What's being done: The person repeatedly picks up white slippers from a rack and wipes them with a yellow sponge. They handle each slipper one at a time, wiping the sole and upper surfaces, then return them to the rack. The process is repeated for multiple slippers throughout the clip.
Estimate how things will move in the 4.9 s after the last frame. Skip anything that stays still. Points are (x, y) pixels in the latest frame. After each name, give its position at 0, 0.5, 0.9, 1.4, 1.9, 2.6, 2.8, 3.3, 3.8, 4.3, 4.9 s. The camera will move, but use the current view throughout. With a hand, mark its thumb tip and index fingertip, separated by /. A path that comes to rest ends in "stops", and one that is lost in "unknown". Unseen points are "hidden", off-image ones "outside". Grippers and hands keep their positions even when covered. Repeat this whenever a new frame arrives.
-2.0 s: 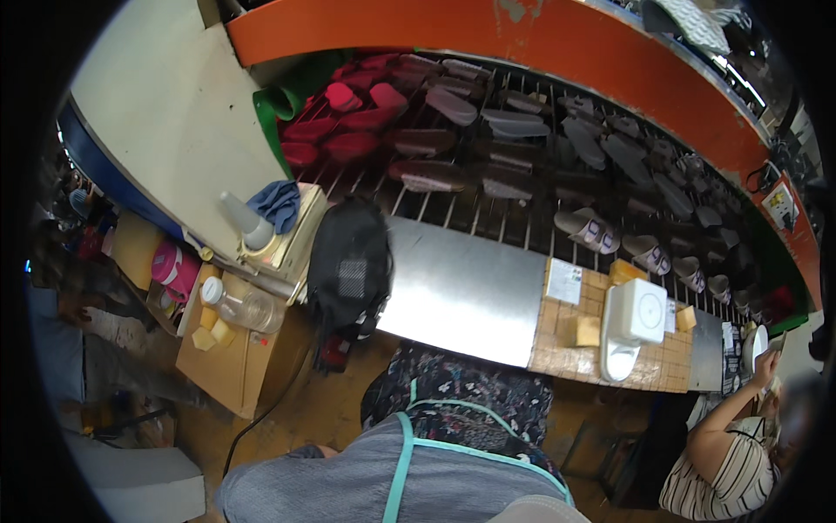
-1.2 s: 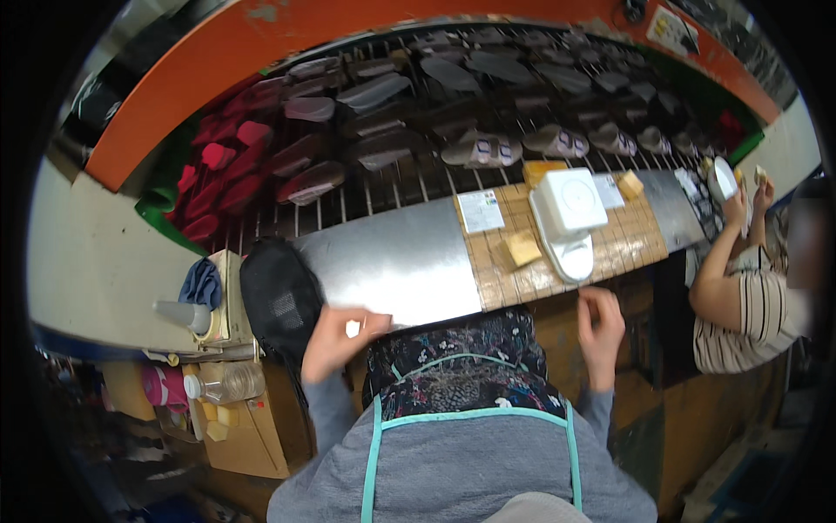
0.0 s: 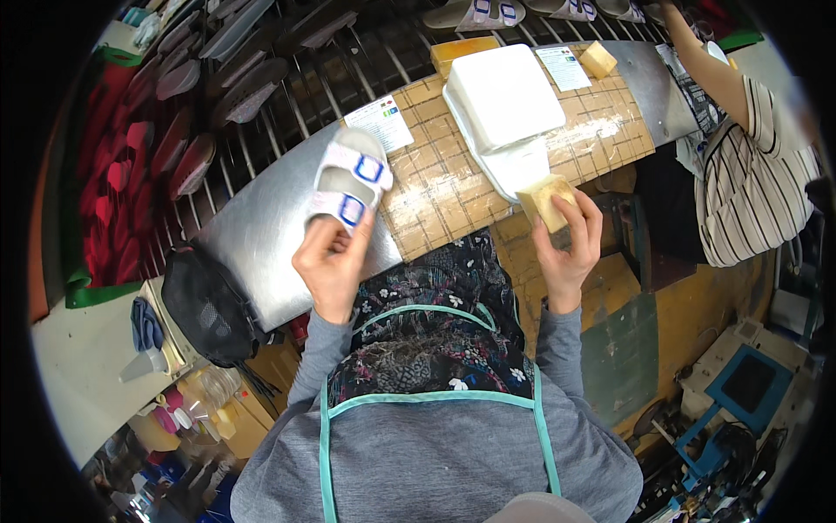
yellow sponge: (549, 203) (545, 210) (358, 173) (317, 190) (338, 193) (356, 221) (351, 178) (366, 204) (312, 231) (459, 217) (555, 211)
white two-buckle slipper: (347, 187) (335, 185) (336, 200) (313, 220) (323, 197) (241, 136) (266, 136) (234, 178) (221, 178) (287, 135) (289, 230)
left hand: (368, 215)/(352, 229) (329, 188)/(341, 159) (279, 216)/(325, 173) (265, 235)/(307, 191) (268, 208)/(319, 165) (218, 203)/(253, 127) (227, 196)/(262, 130) (208, 228)/(224, 175) (198, 219)/(210, 170) (231, 165)/(260, 121) (260, 214)/(281, 171)
right hand: (541, 220)/(557, 198) (553, 212)/(565, 192) (382, 214)/(350, 182) (332, 223)/(297, 192) (360, 220)/(313, 199) (363, 256)/(363, 201) (354, 231)/(354, 183) (356, 232)/(355, 194) (328, 258)/(292, 227) (469, 240)/(475, 205) (557, 223)/(571, 195)

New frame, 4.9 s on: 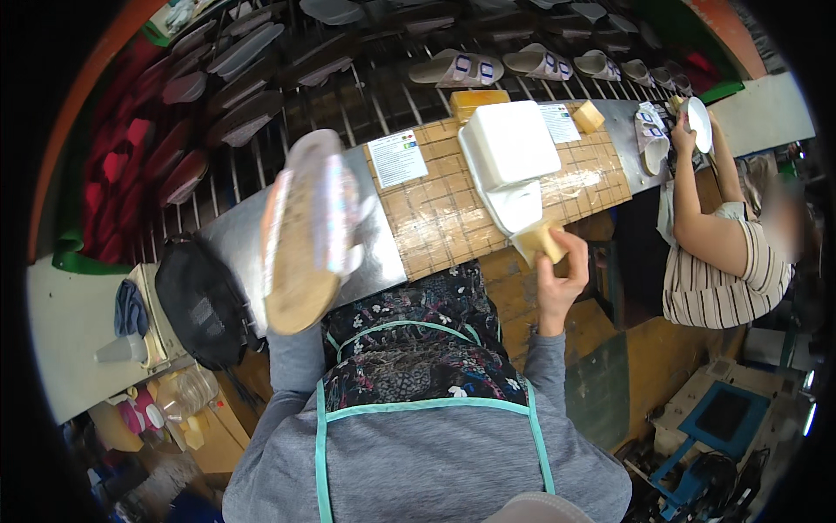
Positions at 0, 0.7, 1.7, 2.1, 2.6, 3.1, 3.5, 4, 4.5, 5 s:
yellow sponge: (538, 243) (381, 222) (372, 238) (380, 216) (349, 217) (366, 260) (383, 259) (362, 161) (435, 248) (503, 226)
white two-buckle slipper: (311, 230) (357, 252) (308, 158) (292, 170) (320, 201) (275, 212) (271, 225) (343, 218) (298, 148) (307, 114)
left hand: (286, 211)/(309, 178) (327, 183)/(357, 191) (246, 121)/(284, 132) (223, 152)/(263, 150) (262, 146)/(301, 143) (202, 204)/(247, 159) (206, 210)/(254, 166) (301, 150)/(331, 178) (255, 143)/(267, 138) (296, 141)/(287, 145)
right hand: (540, 252)/(553, 228) (409, 248)/(390, 221) (397, 263)/(381, 231) (402, 249)/(394, 214) (377, 252)/(353, 221) (371, 277)/(372, 253) (381, 277)/(384, 253) (373, 208)/(367, 163) (440, 267)/(448, 237) (502, 246)/(521, 221)

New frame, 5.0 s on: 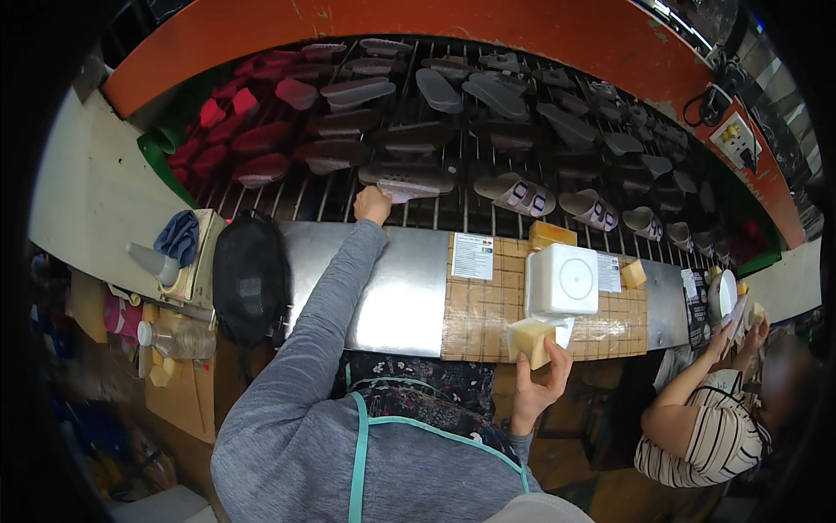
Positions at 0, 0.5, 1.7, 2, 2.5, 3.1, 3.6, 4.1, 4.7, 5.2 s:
yellow sponge: (530, 341) (571, 365) (484, 287) (428, 296) (438, 277) (445, 312) (436, 321) (414, 298) (430, 300) (436, 294)
white two-buckle slipper: (408, 179) (389, 181) stops
white two-buckle slipper: (515, 195) (527, 197) (444, 296) (392, 283) (394, 293) (449, 268) (397, 227) (355, 199) (359, 212) (390, 218)
left hand: (388, 196)/(379, 195) (507, 192)/(487, 177) (393, 272)/(440, 272) (361, 276)/(405, 270) (369, 279)/(415, 274) (407, 235)/(457, 237) (367, 227)/(415, 203) (330, 205)/(370, 185) (333, 222)/(369, 200) (364, 205)/(402, 190)
right hand: (523, 357)/(546, 342) (561, 374)/(583, 368) (483, 322)/(499, 297) (439, 325)/(440, 299) (449, 310)/(452, 284) (452, 337)/(452, 317) (435, 347)/(462, 318) (411, 324)/(427, 300) (419, 320)/(442, 304) (437, 322)/(449, 292)

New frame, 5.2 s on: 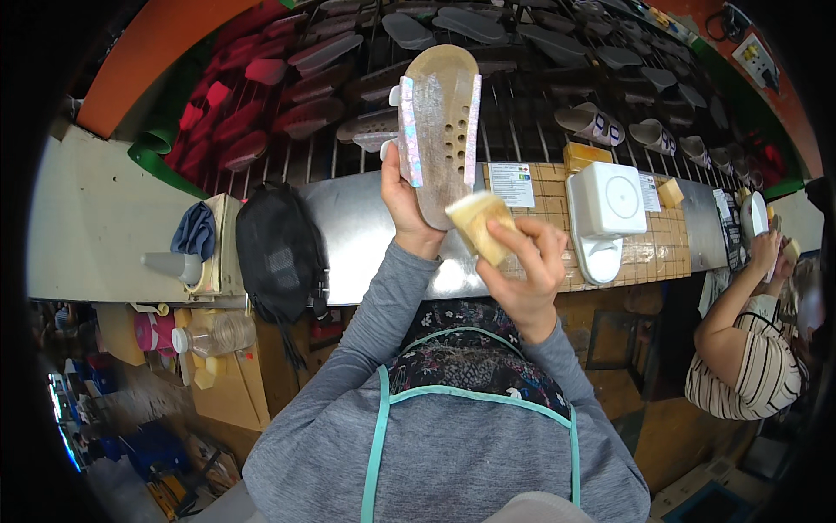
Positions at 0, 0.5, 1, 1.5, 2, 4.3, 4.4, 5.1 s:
yellow sponge: (482, 226) (534, 259) (613, 287) (613, 274) (506, 258) (469, 260) (472, 262) (488, 254)
white two-buckle slipper: (438, 135) (495, 153) (497, 162) (460, 214) (478, 250) (423, 186) stops
left hand: (387, 148)/(425, 125) (446, 147)/(484, 138) (390, 174)/(441, 136) (450, 173)/(486, 157) (467, 179)/(491, 194) (374, 128)/(425, 129) (366, 130)/(417, 128) (351, 146)/(403, 129)
right hand: (486, 256)/(497, 221) (522, 284)/(537, 262) (604, 300)/(619, 281) (602, 298)/(627, 272) (522, 285)/(523, 256) (485, 280)/(472, 251) (487, 283)/(477, 254) (478, 280)/(496, 262)

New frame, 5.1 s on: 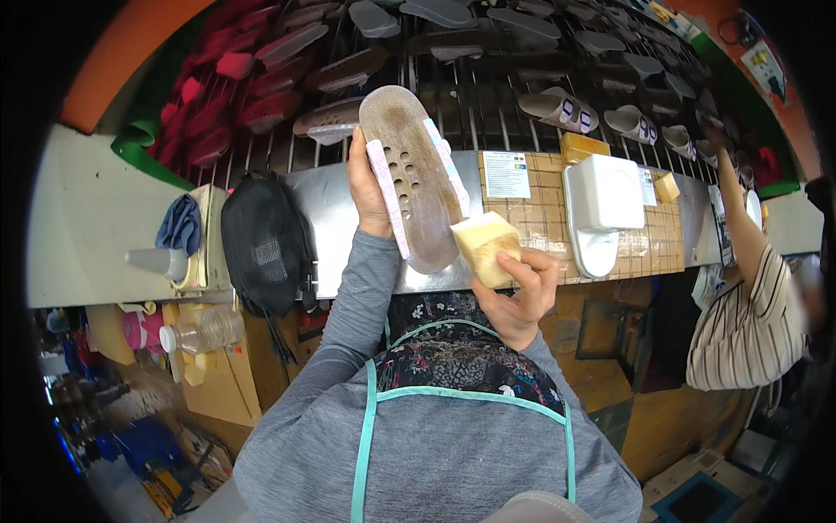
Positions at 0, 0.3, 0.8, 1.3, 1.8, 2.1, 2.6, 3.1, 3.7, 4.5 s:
yellow sponge: (487, 247) (474, 261) (473, 250) (567, 205) (633, 251) (645, 281) (610, 286) (601, 284) (501, 223) (474, 204)
white two-buckle slipper: (413, 178) (430, 170) (486, 182) (553, 242) (460, 93) (442, 86) stops
white two-buckle slipper: (559, 110) (559, 110) (559, 110) (559, 110) (559, 110) (559, 110) (582, 112) (509, 231) (480, 242) (440, 233)
left hand: (344, 133)/(398, 115) (363, 123)/(419, 115) (417, 123)/(451, 125) (513, 159)/(528, 185) (433, 99)/(434, 101) (426, 100)/(417, 100) (569, 108)/(552, 98) (500, 269)/(495, 255) (414, 218)/(470, 205) (394, 210)/(453, 196)
right hand: (475, 273)/(496, 256) (469, 286)/(483, 260) (477, 277)/(488, 251) (557, 228)/(589, 214) (616, 258)/(647, 259) (629, 288)/(656, 291) (598, 299)/(621, 289) (593, 299)/(611, 285) (516, 256)/(525, 227) (495, 238)/(494, 210)

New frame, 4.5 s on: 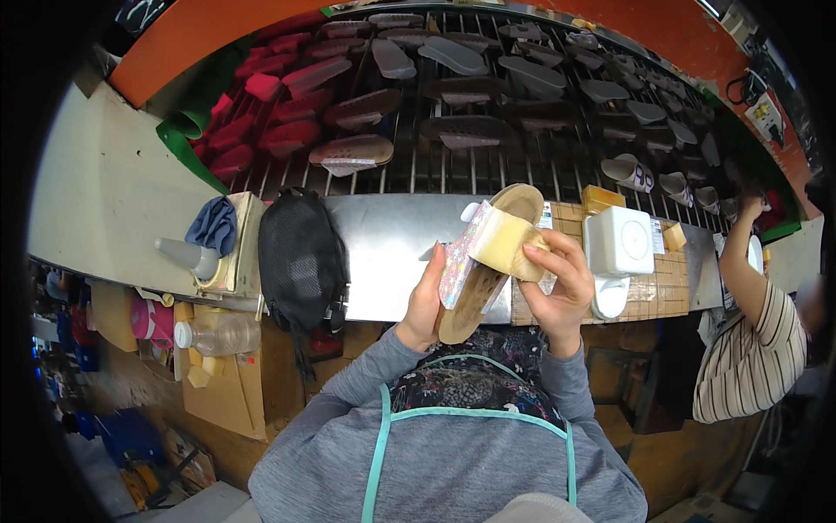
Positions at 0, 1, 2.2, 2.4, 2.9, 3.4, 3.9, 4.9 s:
yellow sponge: (507, 243) (516, 280) (473, 288) (489, 288) (620, 322) (616, 317) (520, 318) (504, 317)
white two-buckle slipper: (483, 263) (524, 182) (426, 183) (460, 189) (528, 236) (520, 278) (505, 316) (514, 296)
left hand: (434, 243)/(485, 236) (437, 193)/(487, 166) (366, 196)/(408, 166) (392, 192)/(439, 169) (412, 237)/(451, 201) (480, 240)/(507, 227) (485, 241)/(511, 248) (495, 190)/(510, 211)
right hand: (521, 274)/(524, 249) (514, 308)/(538, 276) (473, 316)/(487, 288) (484, 319)/(502, 294) (611, 333)/(628, 318) (605, 333)/(623, 316) (530, 342)/(534, 318) (517, 341)/(514, 321)

